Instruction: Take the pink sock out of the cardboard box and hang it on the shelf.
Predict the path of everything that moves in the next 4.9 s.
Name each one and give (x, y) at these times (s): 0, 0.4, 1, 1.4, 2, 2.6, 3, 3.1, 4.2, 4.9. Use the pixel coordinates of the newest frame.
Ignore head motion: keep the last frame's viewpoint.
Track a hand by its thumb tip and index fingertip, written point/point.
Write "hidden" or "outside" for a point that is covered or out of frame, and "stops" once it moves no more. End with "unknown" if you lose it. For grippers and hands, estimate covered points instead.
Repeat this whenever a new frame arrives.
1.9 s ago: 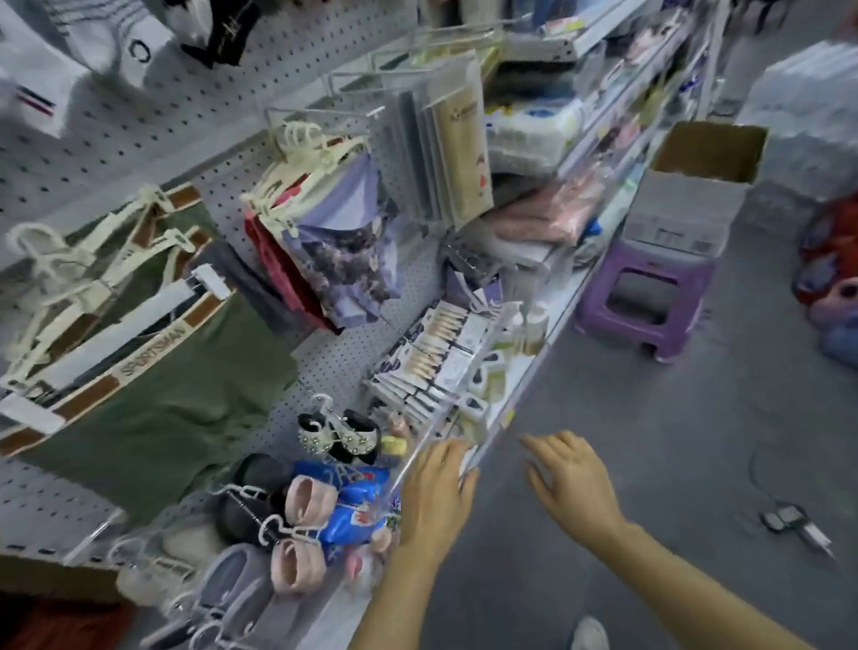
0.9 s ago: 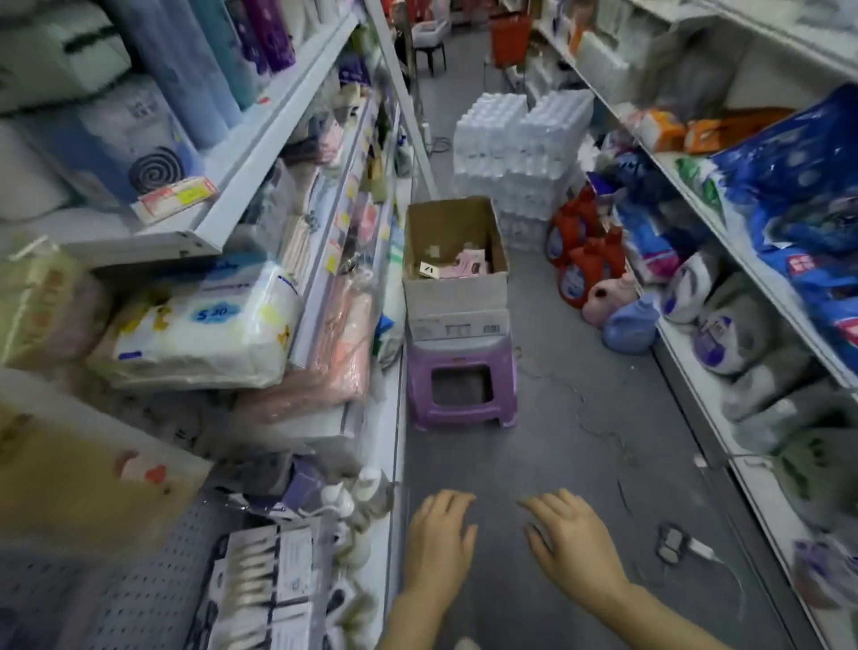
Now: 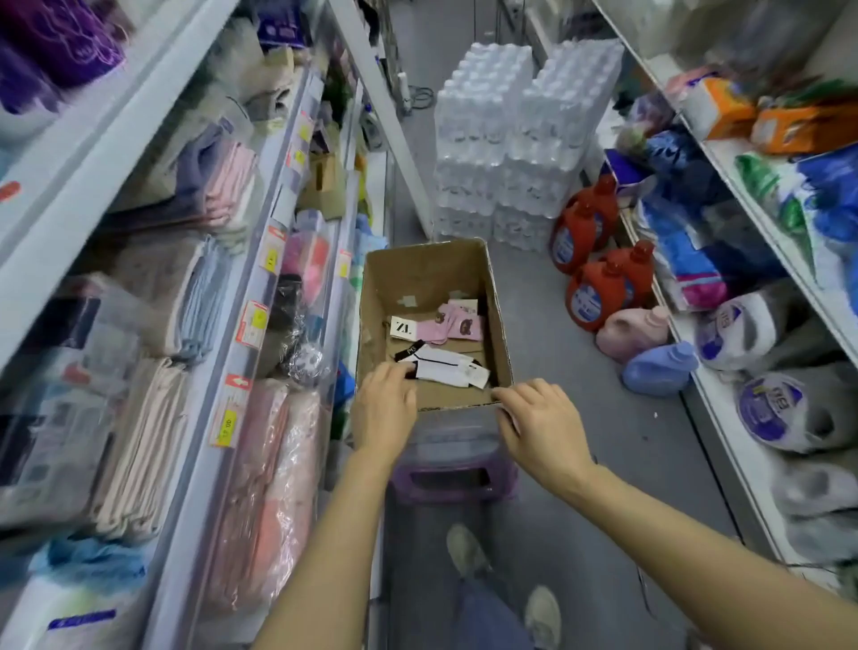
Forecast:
white sock with black heel and toe: (442, 367) (442, 367) (460, 374) (459, 352) (461, 344) (449, 344) (447, 312) (448, 311) outside hidden
pink bear sock: (424, 330) (424, 330) (424, 330) (424, 330) (421, 328) (412, 333) (394, 309) (389, 312) outside hidden
left hand: (408, 386)/(410, 365) (425, 352)/(431, 347) (448, 373)/(452, 364) (448, 354)/(450, 350) (421, 324)/(413, 334) (409, 339)/(407, 341) (383, 307)/(382, 303) (376, 307)/(373, 302) outside unknown
right hand: (504, 411)/(497, 397) (455, 354)/(452, 357) (455, 361)/(457, 365) (452, 352)/(464, 358) (465, 345)/(464, 337) (456, 333)/(455, 331) (454, 303)/(453, 297) (452, 294)/(450, 286) outside unknown

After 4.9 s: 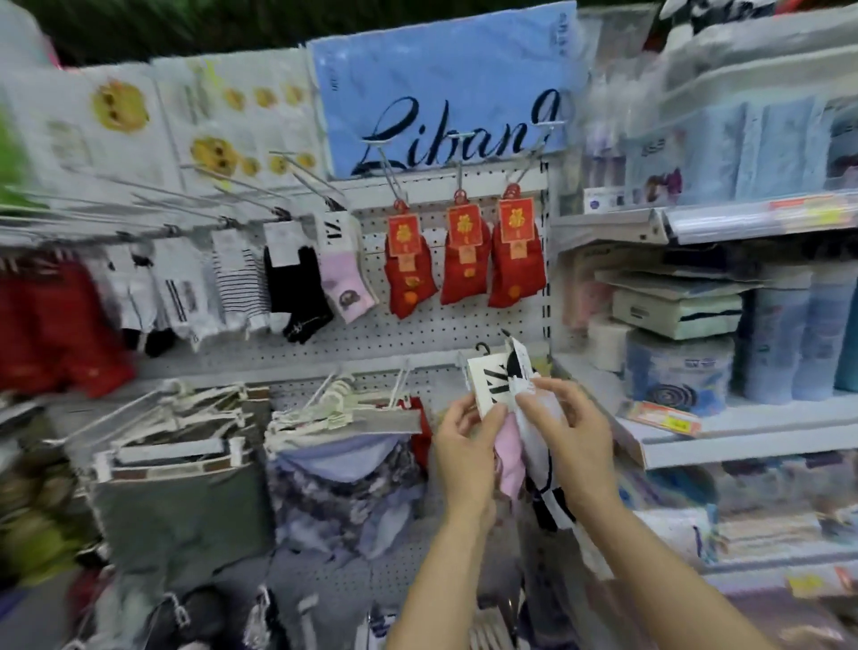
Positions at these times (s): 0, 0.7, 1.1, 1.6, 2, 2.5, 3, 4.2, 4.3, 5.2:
white sock with black heel and toe: (535, 436) (350, 385) (292, 369) (250, 338) (181, 337) (113, 294) (122, 301) (112, 299) stops
pink bear sock: (499, 422) (306, 392) (239, 385) (200, 370) (135, 374) (80, 358) (96, 349) (340, 327) (354, 320) (357, 269)
left hand: (502, 408)/(491, 392) (287, 361)/(274, 344) (215, 357)/(193, 326) (180, 344)/(149, 314) (110, 348)/(79, 319) (47, 332)/(17, 303) (59, 322)/(34, 295) (271, 273)/(262, 247) (280, 249)/(273, 222) (301, 182)/(303, 177)
right hand: (519, 396)/(529, 381) (354, 351)/(349, 346) (299, 328)/(301, 317) (250, 298)/(259, 284) (183, 300)/(191, 280) (116, 267)/(120, 239) (116, 278)/(124, 249) (314, 286)/(320, 274) (330, 279)/(338, 267) (338, 227)/(348, 208)

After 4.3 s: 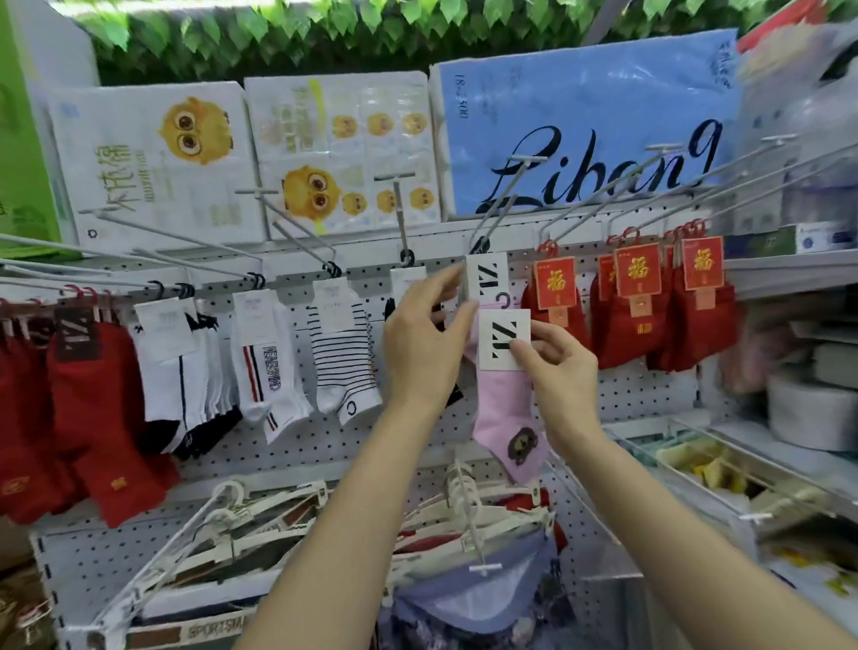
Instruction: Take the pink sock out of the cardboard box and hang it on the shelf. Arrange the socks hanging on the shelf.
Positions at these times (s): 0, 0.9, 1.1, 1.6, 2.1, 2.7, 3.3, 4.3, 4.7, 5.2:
pink bear sock: (508, 394) (494, 324) stops
left hand: (474, 300)/(463, 262) (502, 208)/(505, 202) (501, 209)/(505, 203) (467, 311)/(463, 288) (485, 510)/(482, 468) outside outside outside outside outside
right hand: (515, 340)/(519, 323) (500, 272)/(509, 248) (499, 275)/(507, 251) (530, 316)/(535, 295) (540, 512)/(547, 477) outside unknown

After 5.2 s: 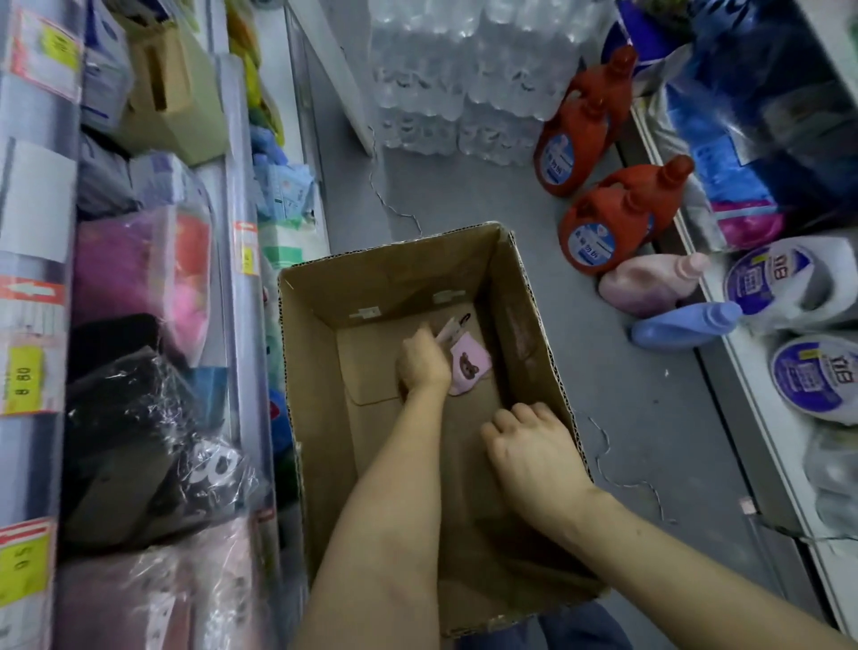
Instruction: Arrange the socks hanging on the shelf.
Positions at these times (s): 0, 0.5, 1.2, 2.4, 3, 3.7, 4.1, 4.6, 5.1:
pink bear sock: (464, 357) (434, 372) (397, 417) hidden hidden hidden hidden hidden hidden
left hand: (422, 334)/(424, 323) (414, 348)/(410, 338) (385, 429)/(362, 416) unknown
right hand: (520, 476)/(510, 461) (460, 364)/(462, 324) (415, 407)/(414, 375) unknown

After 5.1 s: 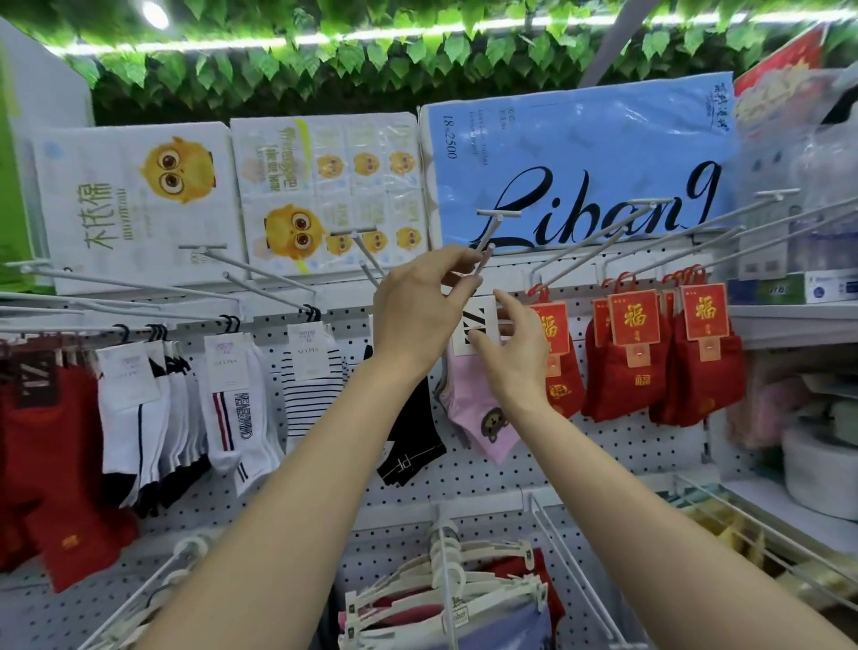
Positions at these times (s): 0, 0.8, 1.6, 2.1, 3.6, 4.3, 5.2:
black socks: (409, 422) (409, 422) (402, 400) (384, 396) (402, 397) stops
black-and-white striped socks: (312, 383) (312, 383) (312, 383) (312, 383) (305, 408) stops
white socks with red and black stripes: (240, 413) (240, 413) (240, 413) (240, 413) (240, 413) (252, 408) (195, 417)
left hand: (476, 271)/(481, 259) (435, 309)/(471, 323) (377, 334)/(361, 317) (406, 349)/(407, 344) (303, 347)/(309, 339) (255, 357)/(250, 355) (155, 383)/(133, 360)
right hand: (475, 327)/(497, 288) (464, 358)/(488, 297) (468, 366)/(478, 315) (415, 401)/(406, 356) (316, 406)/(329, 363) (316, 411)/(318, 362) (192, 430)/(181, 391)

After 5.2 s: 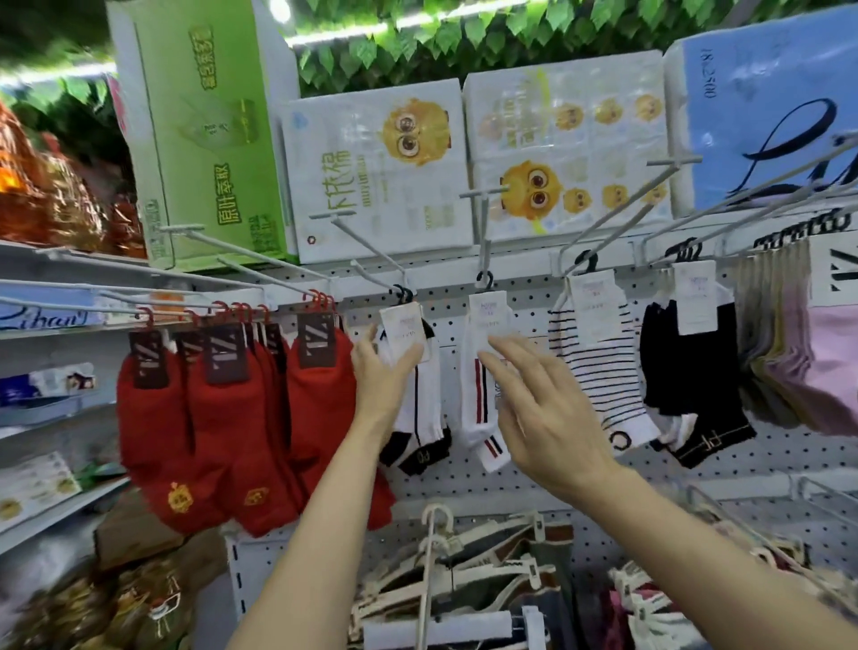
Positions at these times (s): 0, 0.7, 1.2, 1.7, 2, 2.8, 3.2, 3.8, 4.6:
white sock with black heel and toe: (413, 386) (397, 397) (387, 396) stops
red socks with small gold character: (322, 402) (322, 402) (331, 447) (334, 427) (310, 426) (183, 429) stops
red socks with gold diamond emblem: (239, 429) (239, 429) (239, 429) (239, 429) (239, 429) (248, 427) (237, 423) (204, 459) (222, 446)
red socks with gold figure emblem: (158, 432) (158, 432) (158, 432) (158, 432) (158, 432) (158, 432) (158, 432) (158, 432) (189, 422)
left hand: (425, 344)/(386, 325) (422, 342)/(414, 324) (326, 323)/(317, 312) (336, 327)/(329, 331) (333, 335)/(342, 337) (252, 365)/(226, 342) (257, 353)/(270, 346) (199, 352)/(220, 346) (195, 369)/(208, 353)
right hand: (507, 388)/(492, 348) (430, 387)/(433, 347) (417, 390)/(420, 347) (343, 405)/(334, 365) (344, 393)/(347, 352) (304, 380)/(328, 332) (240, 401)/(252, 357) (212, 405)/(246, 353) (243, 399)/(248, 358)

